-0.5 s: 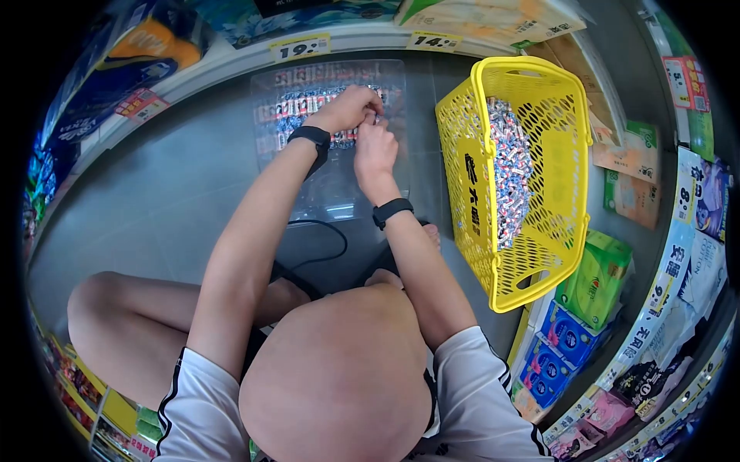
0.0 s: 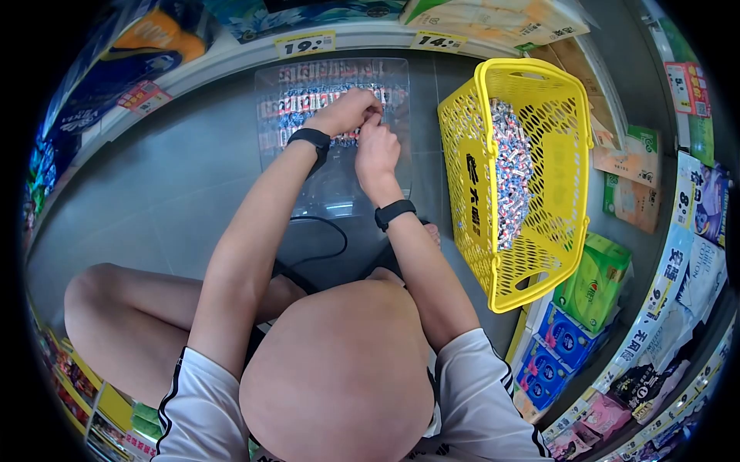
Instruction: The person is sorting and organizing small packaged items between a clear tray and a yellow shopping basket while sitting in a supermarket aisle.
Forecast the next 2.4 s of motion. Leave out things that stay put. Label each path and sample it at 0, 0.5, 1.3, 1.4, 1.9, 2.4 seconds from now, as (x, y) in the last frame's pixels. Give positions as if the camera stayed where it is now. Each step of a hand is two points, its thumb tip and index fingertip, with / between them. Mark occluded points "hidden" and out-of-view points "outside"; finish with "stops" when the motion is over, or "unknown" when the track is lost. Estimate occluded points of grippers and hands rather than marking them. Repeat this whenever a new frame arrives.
small blue, white and red wrapped candy: (377, 117) (372, 124) (371, 127) (371, 127) (371, 127) (364, 139)
left hand: (370, 113)/(378, 109) (346, 139)/(367, 121) (343, 155)/(362, 129) (342, 156)/(362, 129) (341, 161)/(363, 127) (345, 160)/(345, 144)
right hand: (372, 130)/(378, 122) (369, 143)/(376, 132) (367, 152)/(376, 126) (366, 151)/(377, 125) (365, 150)/(376, 125) (370, 155)/(375, 149)

